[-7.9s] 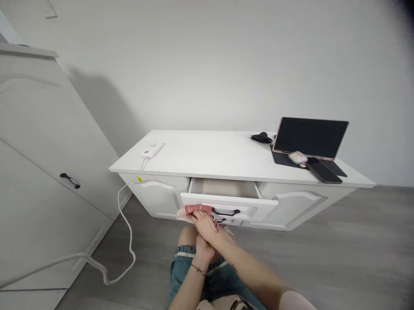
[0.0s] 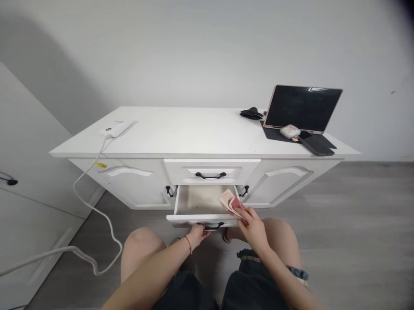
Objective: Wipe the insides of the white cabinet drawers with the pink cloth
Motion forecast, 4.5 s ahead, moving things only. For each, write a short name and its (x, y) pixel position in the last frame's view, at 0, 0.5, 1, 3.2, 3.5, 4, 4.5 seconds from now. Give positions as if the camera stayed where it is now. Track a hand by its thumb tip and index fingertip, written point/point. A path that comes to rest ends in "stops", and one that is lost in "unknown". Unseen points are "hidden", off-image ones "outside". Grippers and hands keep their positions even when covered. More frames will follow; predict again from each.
pink patterned cloth: (232, 203) (192, 210) (194, 217) (261, 195) (268, 199) (261, 200) (237, 257)
white drawer with black handle: (208, 213) (209, 210) (210, 207) (209, 199) (208, 195) (209, 190) (214, 190)
right hand: (238, 217)/(231, 208) (193, 222)/(186, 214) (198, 226)/(193, 220) (267, 199)/(268, 194) (273, 201)/(268, 193) (265, 200)/(260, 193) (244, 254)/(235, 248)

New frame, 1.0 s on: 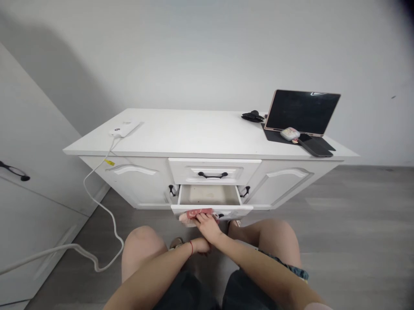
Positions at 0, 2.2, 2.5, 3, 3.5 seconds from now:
pink patterned cloth: (196, 215) (261, 195) (268, 199) (261, 199) (237, 252)
white drawer with black handle: (212, 206) (211, 198) (210, 195) (210, 190) (216, 188)
left hand: (212, 219)/(215, 217) (208, 209)/(205, 205) (208, 200)/(204, 198) (210, 193)/(208, 195) (229, 242)/(230, 235)
right hand: (200, 224)/(194, 218) (267, 198)/(268, 194) (273, 200)/(268, 192) (265, 199)/(260, 193) (244, 249)/(236, 244)

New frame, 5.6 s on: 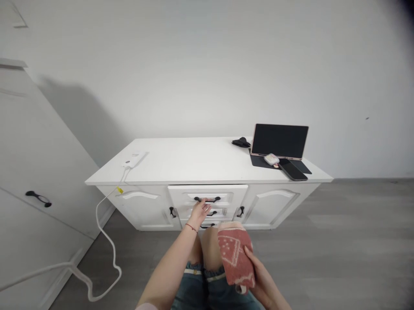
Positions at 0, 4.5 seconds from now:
white drawer with black handle: (208, 195) (210, 208)
left hand: (206, 198)/(204, 200) (204, 214)/(207, 226)

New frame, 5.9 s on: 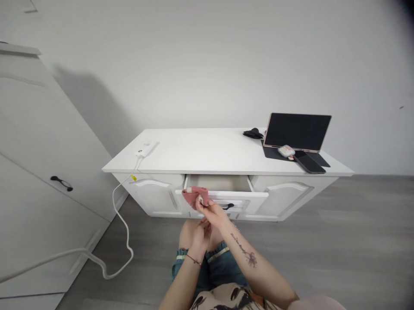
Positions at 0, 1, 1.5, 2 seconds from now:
pink patterned cloth: hidden (278, 220) (257, 234) (232, 250)
white drawer with black handle: (221, 197) (218, 183) stops
left hand: (208, 222)/(204, 219) (214, 187)/(211, 189) (215, 184)/(213, 185) (219, 251)/(221, 246)

